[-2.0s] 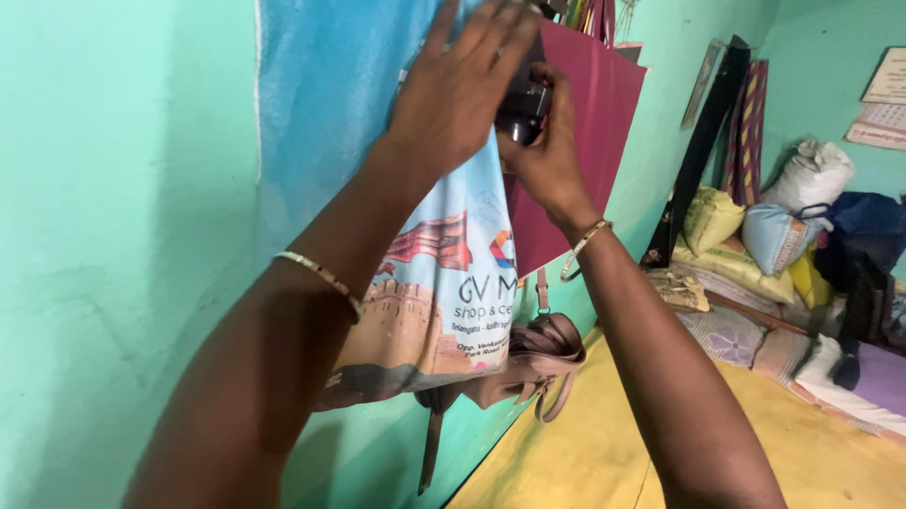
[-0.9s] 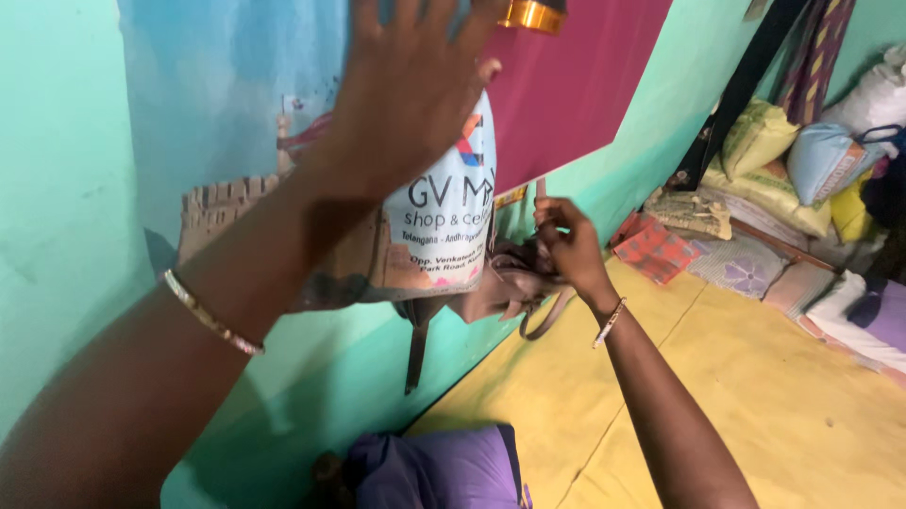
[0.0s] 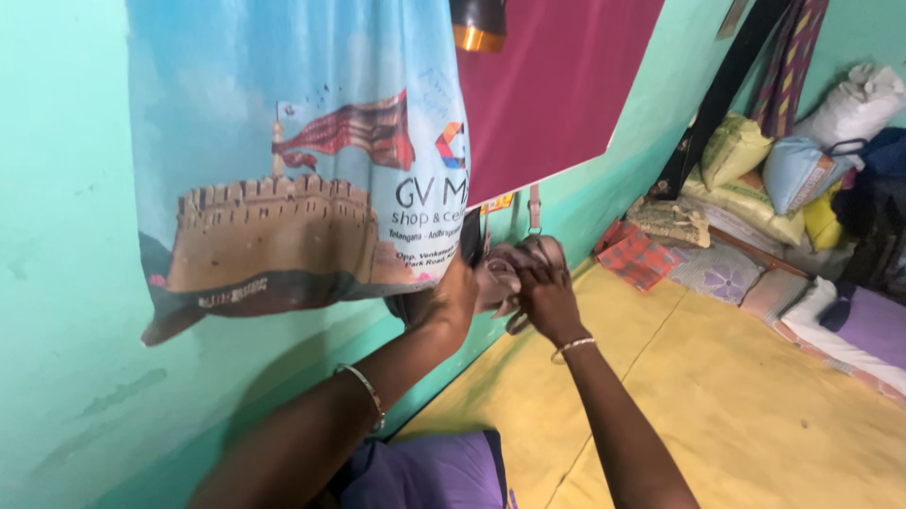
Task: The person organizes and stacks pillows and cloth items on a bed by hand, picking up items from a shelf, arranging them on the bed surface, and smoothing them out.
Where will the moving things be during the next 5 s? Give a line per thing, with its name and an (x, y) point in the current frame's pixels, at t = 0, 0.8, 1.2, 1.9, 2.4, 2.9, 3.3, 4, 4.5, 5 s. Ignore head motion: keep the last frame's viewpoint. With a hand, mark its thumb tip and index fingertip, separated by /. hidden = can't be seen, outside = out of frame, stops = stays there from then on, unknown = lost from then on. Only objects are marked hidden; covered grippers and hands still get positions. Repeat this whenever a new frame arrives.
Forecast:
dusty pink handbag: (507, 279) (510, 278) (516, 288) (485, 311) stops
purple pillow with navy trim: (425, 474) (425, 474) (425, 474) (425, 474) (425, 474) (425, 474) (425, 474) (451, 470) (452, 474) (489, 463)
left hand: (448, 298)/(454, 276) (466, 305)/(469, 293) (491, 276)/(492, 252) (488, 238)/(496, 190) (478, 235)/(486, 190) (488, 410)/(503, 402) (431, 460)/(436, 437) (379, 492)/(361, 470) (384, 483)/(373, 475) (416, 436)/(424, 433)
right hand: (520, 295)/(515, 260) (545, 241)/(545, 203) (519, 177)/(501, 189) (553, 167)/(535, 166) (551, 199)/(544, 195) (600, 359)/(594, 353) (568, 452)/(561, 448) outside outside outside

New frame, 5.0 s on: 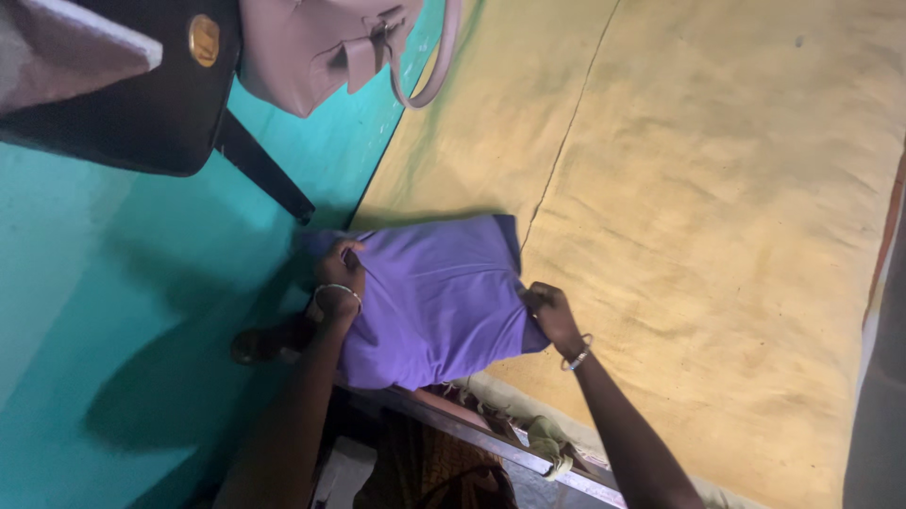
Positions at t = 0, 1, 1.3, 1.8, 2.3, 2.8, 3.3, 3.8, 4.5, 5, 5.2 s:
purple pillow with navy trim: (432, 300) (449, 293) (446, 297) stops
left hand: (352, 251)/(360, 244) (444, 344)/(461, 293) (441, 315)/(451, 287) (430, 340)/(440, 297) (511, 319)/(536, 274) (662, 389)/(705, 354) (890, 497)/outside outside outside outside outside
right hand: (522, 293)/(529, 309) (522, 331)/(530, 330) (499, 344)/(504, 340) (526, 351)/(529, 346) (591, 363)/(596, 351) (722, 436)/(723, 425) outside outside outside outside outside

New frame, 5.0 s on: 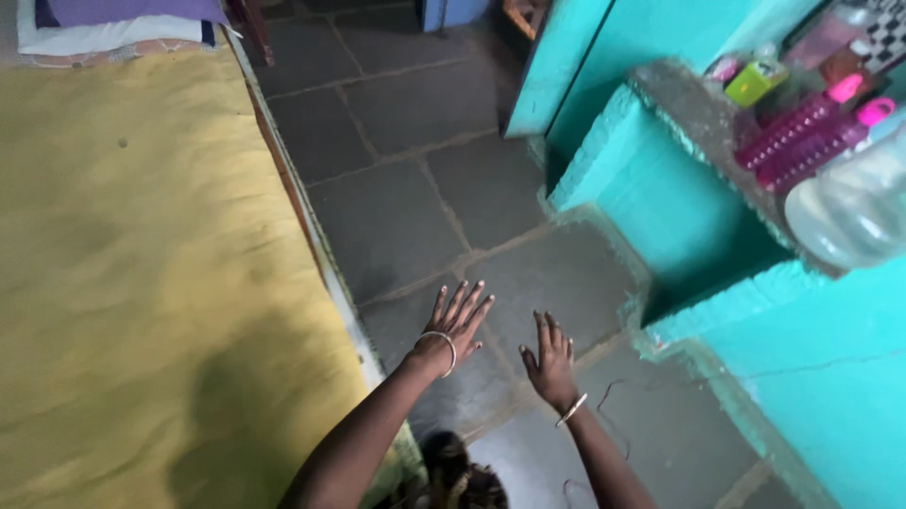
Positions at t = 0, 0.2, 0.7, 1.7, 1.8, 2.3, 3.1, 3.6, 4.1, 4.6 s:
left hand: (478, 341)/(489, 294) (530, 327)/(539, 283) (582, 293)/(592, 250) (449, 119)/(454, 74) (426, 105)/(428, 59) (270, 47)/(242, 2) (74, 1)/outside outside outside outside
right hand: (522, 347)/(540, 311) (571, 332)/(586, 299) (615, 292)/(627, 262) (491, 106)/(500, 73) (467, 89)/(475, 55) (304, 18)/outside outside outside outside outside

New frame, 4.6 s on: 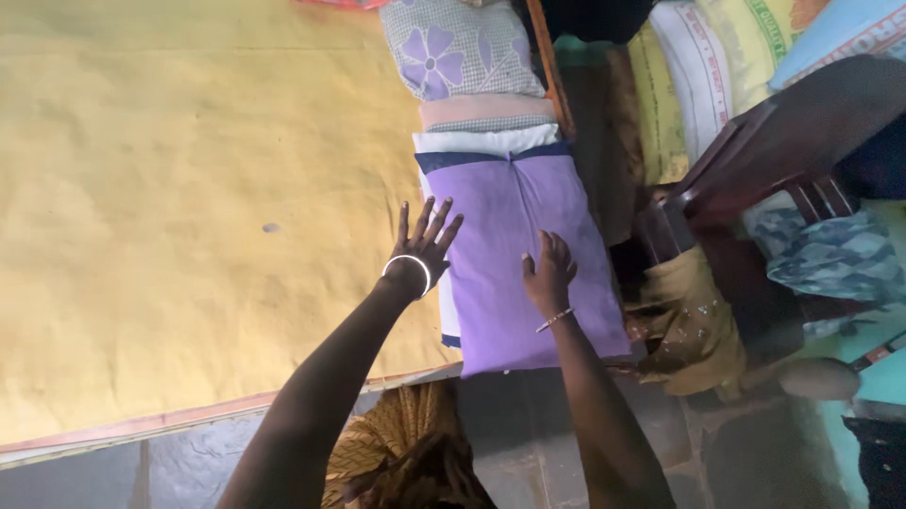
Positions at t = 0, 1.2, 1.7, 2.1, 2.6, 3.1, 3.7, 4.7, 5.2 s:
purple pillow with navy trim: (521, 262) (519, 274) (512, 268) (345, 190) (357, 195) stops
white pillow with navy trim: (481, 143) (481, 143) (481, 143) (481, 143) (498, 243) (480, 231) (286, 177) (272, 201) (272, 201)
left hand: (448, 263)/(459, 213) (482, 243)/(485, 210) (456, 235)/(434, 252) (278, 169)/(257, 179) (469, 246)/(442, 224) (418, 231)/(403, 243) (323, 151)/(276, 124) (374, 160)/(366, 164) (476, 3)/outside
right hand: (527, 260)/(542, 234) (550, 244)/(581, 225) (548, 209)/(549, 208) (470, 141)/(465, 129) (537, 224)/(554, 233) (477, 191)/(488, 204) (407, 160)/(405, 155) (503, 156)/(507, 140) (507, 173)/(507, 164)

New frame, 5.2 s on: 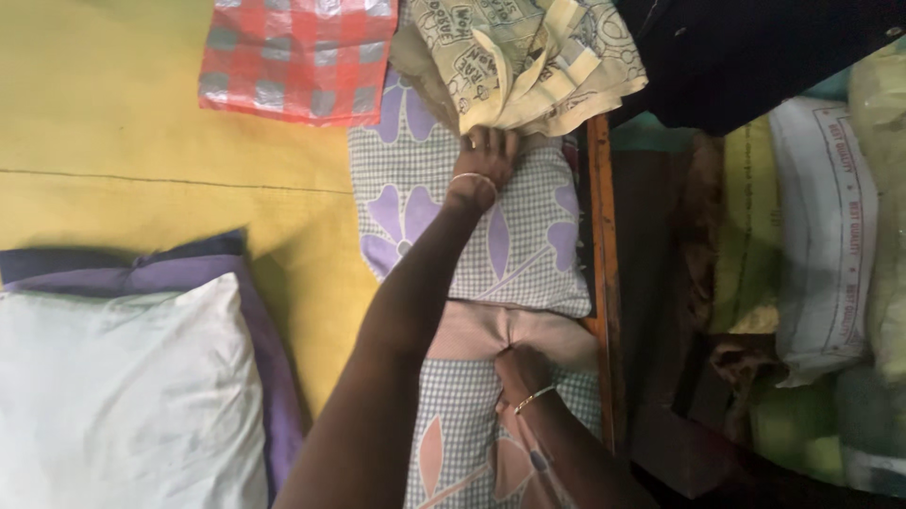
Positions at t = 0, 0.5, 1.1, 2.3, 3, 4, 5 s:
cream printed cloth bag: (524, 59) (519, 73) (497, 293) (466, 399) (420, 424) (390, 448) (341, 471)
tan cloth with orange border: (419, 71) (412, 91) (387, 332) (462, 464) stops
left hand: (501, 157)/(500, 134) (490, 193)/(494, 179) (455, 470)/(464, 458) outside/(450, 498) (288, 506)/(287, 488) outside/(351, 491) outside
right hand: (510, 391)/(514, 373) (509, 382)/(513, 370) (507, 396)/(508, 388) (544, 480)/(582, 455) outside outside/(440, 502) outside

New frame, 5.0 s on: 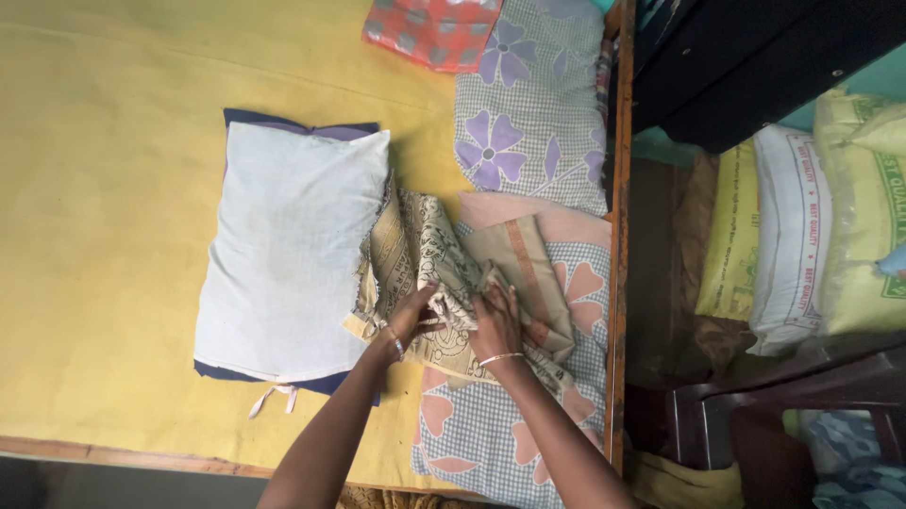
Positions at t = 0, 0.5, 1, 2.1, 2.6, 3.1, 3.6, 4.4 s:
cream printed cloth bag: (425, 283) (568, 181) (503, 285) (549, 265) (615, 142) (615, 20) (557, 98) (550, 107)
tan cloth with orange border: (527, 290) (527, 290) (527, 290) (527, 290) (527, 290) (527, 290) (527, 290) (562, 167)
left hand: (428, 285)/(442, 296) (414, 206)/(449, 211) (448, 336)/(448, 342) (452, 257)/(458, 249) (505, 72)/(508, 71) (501, 29)/(507, 34) (490, 184)/(490, 175) (493, 305)/(487, 278)
right hand: (479, 321)/(479, 289) (626, 161)/(622, 121) (499, 413)/(478, 395) (604, 288)/(602, 285) (719, 73)/(710, 76) (648, 82)/(649, 79) (582, 198)/(578, 198) (551, 281)/(563, 268)

